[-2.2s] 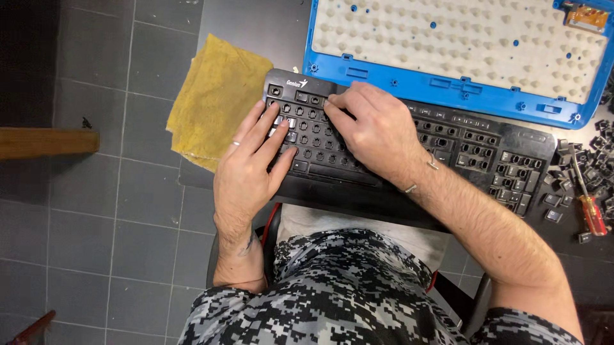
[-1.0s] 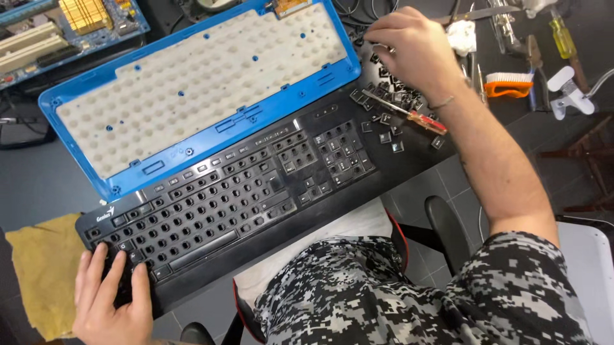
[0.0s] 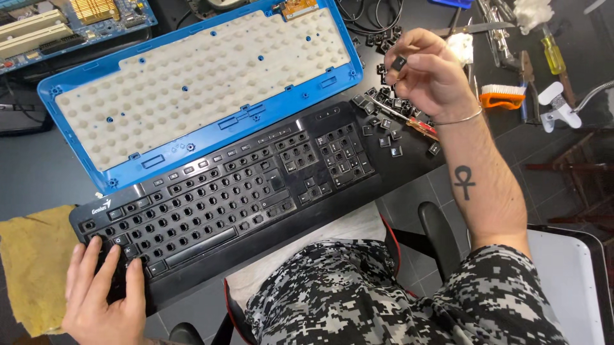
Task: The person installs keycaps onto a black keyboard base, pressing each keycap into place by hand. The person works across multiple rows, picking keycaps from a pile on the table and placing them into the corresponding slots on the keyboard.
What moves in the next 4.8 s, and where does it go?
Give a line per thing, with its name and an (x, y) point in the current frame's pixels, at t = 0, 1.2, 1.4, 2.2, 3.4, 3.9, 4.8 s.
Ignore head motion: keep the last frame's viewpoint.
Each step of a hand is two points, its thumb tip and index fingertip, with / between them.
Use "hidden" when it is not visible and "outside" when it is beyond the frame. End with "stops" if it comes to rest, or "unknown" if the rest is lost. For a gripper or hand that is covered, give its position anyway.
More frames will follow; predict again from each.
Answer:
small black keycap: (399, 63) (271, 169) (285, 188) (283, 218) (275, 222) (276, 220) (232, 164)
left hand: (131, 255)/(116, 248) (139, 255)/(117, 244) (155, 250)/(106, 232) (169, 245)/(123, 223) (216, 231)/(185, 193) (237, 221)/(215, 180) (251, 231)/(228, 201)
right hand: (403, 64)/(403, 51) (277, 173)/(273, 165) (287, 192)/(285, 187) (284, 215)/(283, 215) (275, 221)/(275, 221) (276, 218)/(274, 218) (236, 161)/(230, 163)

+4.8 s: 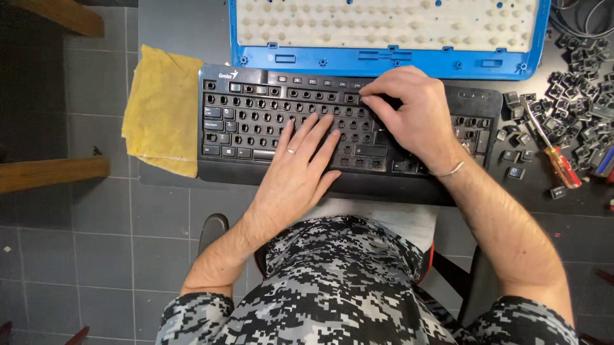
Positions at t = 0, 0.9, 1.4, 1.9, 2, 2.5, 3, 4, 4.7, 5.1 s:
right hand: (367, 96)/(362, 96) (372, 96)/(367, 92) (372, 96)/(365, 96) (370, 98)/(367, 100) (372, 98)/(368, 100) (372, 97)/(366, 98) (369, 100)/(366, 100) (373, 109)/(367, 108) (367, 106)/(365, 110) (371, 102)/(367, 105)

